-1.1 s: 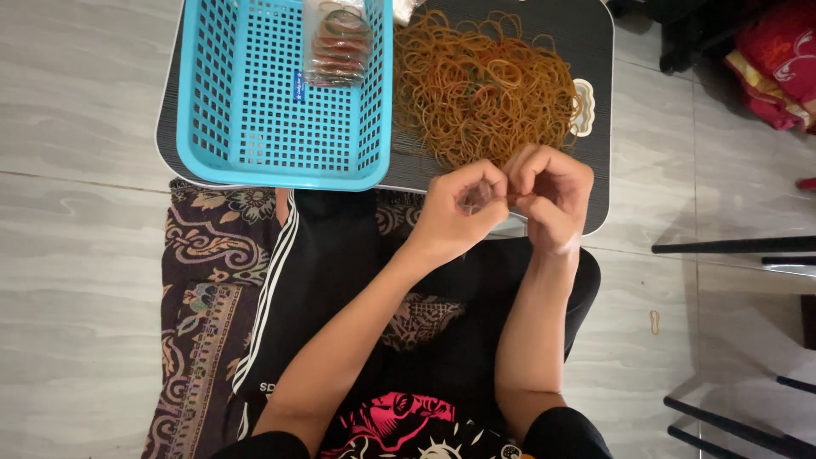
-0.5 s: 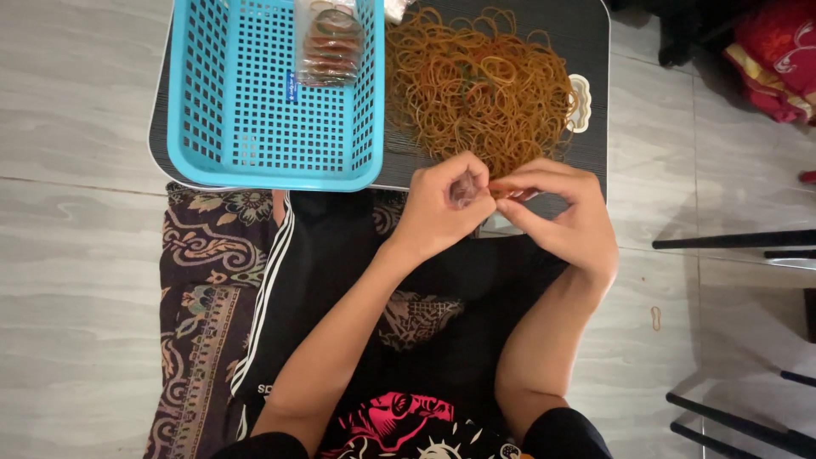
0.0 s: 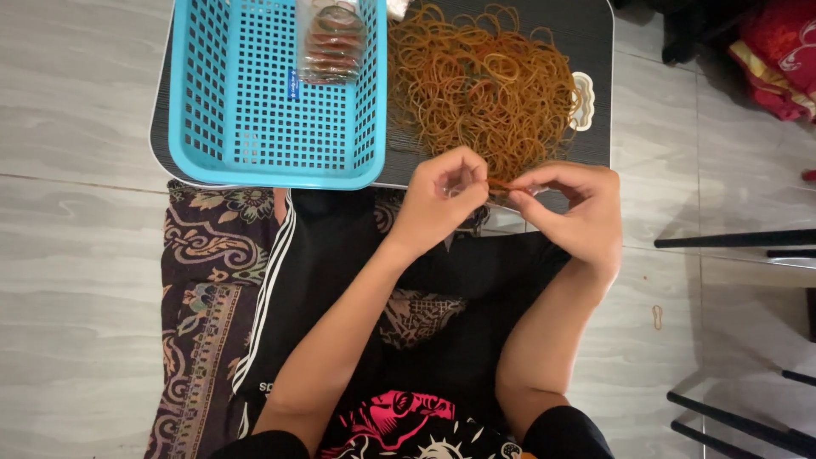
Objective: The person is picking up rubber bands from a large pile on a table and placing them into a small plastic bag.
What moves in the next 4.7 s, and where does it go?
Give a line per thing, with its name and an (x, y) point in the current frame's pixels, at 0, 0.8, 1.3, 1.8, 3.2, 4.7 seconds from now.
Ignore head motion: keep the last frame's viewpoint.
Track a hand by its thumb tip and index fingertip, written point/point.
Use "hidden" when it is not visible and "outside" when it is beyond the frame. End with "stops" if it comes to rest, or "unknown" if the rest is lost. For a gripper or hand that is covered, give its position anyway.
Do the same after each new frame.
small clear plastic bag: (453, 182) (442, 174) (439, 174) (437, 172) (448, 181) (491, 227)
small bunch of orange rubber bands: (500, 186) (506, 168) (506, 161) (505, 166) (533, 168) hidden
left hand: (487, 187)/(487, 186) (475, 173)/(477, 173) (475, 172)/(477, 170) (475, 168)/(475, 168) (495, 165)/(441, 106) (513, 197)/(505, 163)
right hand: (509, 195)/(516, 189) (533, 162)/(536, 157) (533, 145)/(532, 145) (533, 156)/(537, 166) (541, 148)/(553, 146) (486, 206)/(490, 212)

